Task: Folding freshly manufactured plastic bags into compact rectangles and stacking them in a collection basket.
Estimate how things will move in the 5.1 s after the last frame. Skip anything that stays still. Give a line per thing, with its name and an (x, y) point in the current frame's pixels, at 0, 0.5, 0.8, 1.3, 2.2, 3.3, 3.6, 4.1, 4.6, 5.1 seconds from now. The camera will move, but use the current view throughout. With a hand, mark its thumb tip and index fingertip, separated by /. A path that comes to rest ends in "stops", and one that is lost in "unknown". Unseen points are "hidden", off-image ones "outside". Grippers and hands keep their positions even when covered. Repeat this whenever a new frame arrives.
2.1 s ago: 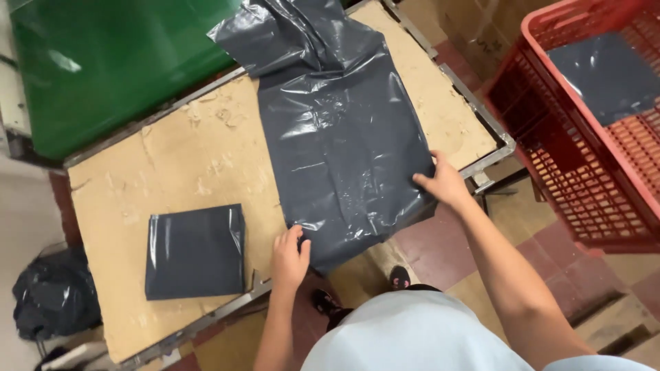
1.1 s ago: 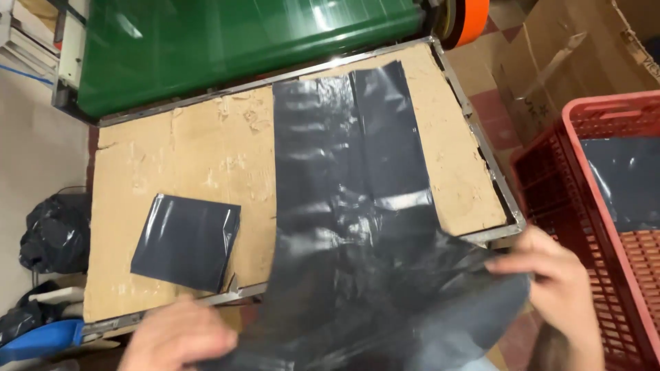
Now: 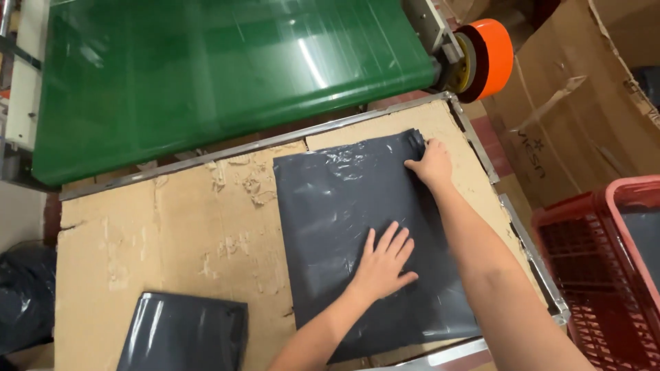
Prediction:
dark grey plastic bag: (369, 245) (373, 249) (378, 289) (388, 302) (389, 327) (207, 365) (189, 356) outside outside outside
left hand: (414, 274)/(409, 241) (335, 213)/(361, 214) (272, 243)/(309, 245) (389, 293)/(379, 262) (365, 321)/(377, 333) outside (134, 354)/(117, 348) (177, 356)/(155, 356) (505, 348)/(468, 284) outside
right hand: (405, 163)/(429, 147) (419, 184)/(429, 159) (469, 308)/(466, 305) (377, 299)/(381, 263) outside/(403, 361) (267, 353)/(272, 332) (228, 354)/(237, 340) outside/(238, 304) (550, 368)/(566, 352) outside

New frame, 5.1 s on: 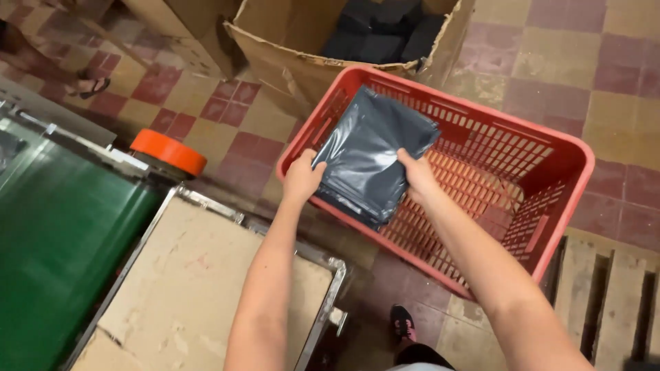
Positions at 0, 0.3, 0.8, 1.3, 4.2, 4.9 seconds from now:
dark grey plastic bag: (373, 155) (362, 167) (364, 169) (364, 170) hidden hidden
left hand: (322, 166)/(316, 162) (315, 168)/(308, 164) (350, 195)/(340, 189) (352, 202)/(342, 191) unknown
right hand: (394, 148)/(394, 152) (390, 167)/(401, 176) (342, 156)/(339, 129) (341, 155)/(340, 131) unknown

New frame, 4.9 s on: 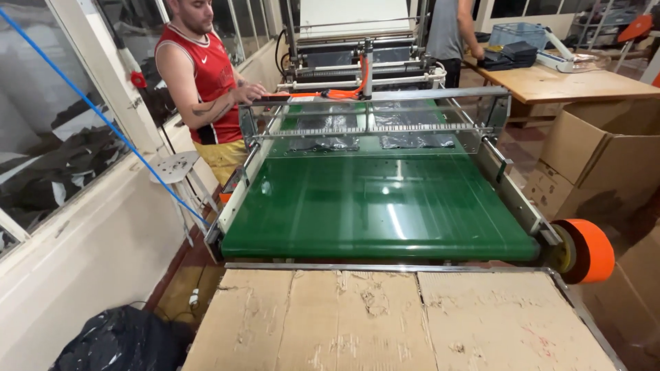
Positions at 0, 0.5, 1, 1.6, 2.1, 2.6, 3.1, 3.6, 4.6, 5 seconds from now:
dark grey plastic bag: (323, 142) (323, 142) (323, 142) (323, 142) (283, 251) outside outside (254, 349) (283, 335) (273, 357)
dark grey plastic bag: (417, 140) (417, 140) (417, 140) (417, 140) (457, 271) (490, 346) stops

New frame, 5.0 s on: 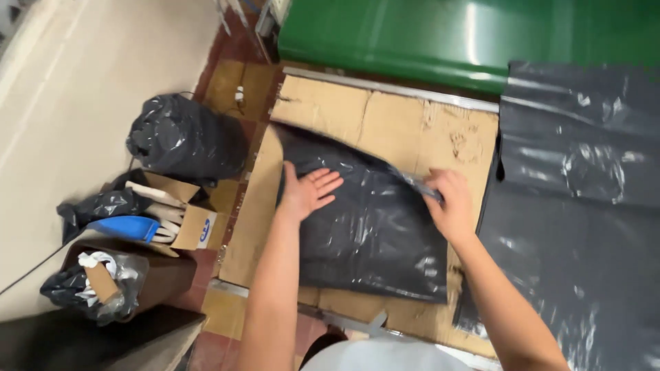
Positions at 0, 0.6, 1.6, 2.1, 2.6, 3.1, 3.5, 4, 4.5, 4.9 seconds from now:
dark grey plastic bag: (366, 222) (347, 244) (356, 249) (352, 246) (363, 238) (344, 239) (338, 243) stops
dark grey plastic bag: (577, 216) (577, 216) (577, 216) (577, 216) (577, 216) (552, 232) (559, 218) (588, 233) (608, 342) (516, 246)
left hand: (285, 160)/(327, 169) (282, 210)/(269, 194) (340, 240)/(329, 203) (294, 300)/(286, 300) (314, 223)/(301, 227) (355, 275)/(361, 263) (493, 359)/(505, 326) (488, 342)/(501, 327) outside (521, 167)/(493, 167)
right hand: (420, 189)/(423, 185) (405, 294)/(414, 276) (367, 226)/(390, 201) (316, 305)/(317, 279) (392, 280)/(378, 279) (588, 332)/(610, 337) (632, 334)/(653, 338) outside outside outside/(659, 222)

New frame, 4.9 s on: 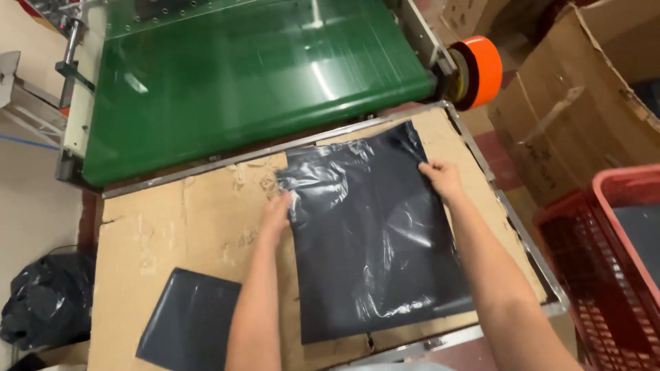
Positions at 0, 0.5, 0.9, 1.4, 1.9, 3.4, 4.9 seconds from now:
dark grey plastic bag: (373, 235) (366, 227) (368, 225) (377, 265) (381, 276) (410, 284) (177, 337)
left hand: (289, 185)/(289, 191) (301, 195)/(291, 193) (360, 212)/(357, 207) (286, 227)/(307, 232) (354, 256)/(345, 237) (357, 279)/(347, 283) (174, 325)/(146, 305)
right hand: (422, 167)/(425, 171) (411, 166)/(431, 159) (398, 149)/(409, 142) (452, 271)/(448, 264) (406, 253)/(399, 240) (445, 321)/(441, 319) outside/(172, 370)

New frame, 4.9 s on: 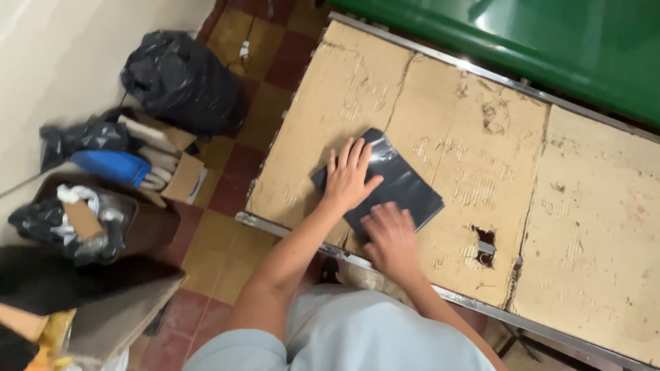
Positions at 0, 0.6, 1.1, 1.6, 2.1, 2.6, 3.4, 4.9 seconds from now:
dark grey plastic bag: (384, 191) (386, 201) (637, 339) outside outside outside hidden hidden
left hand: (379, 178)/(366, 146) (391, 161)/(381, 149) outside outside (628, 333)/(618, 310) (595, 309)/(591, 293) (387, 222)/(386, 212) (395, 190)/(396, 182)
right hand: (368, 239)/(370, 214) (403, 242)/(410, 215) outside outside outside outside (501, 238)/(529, 225) (492, 238)/(526, 226)

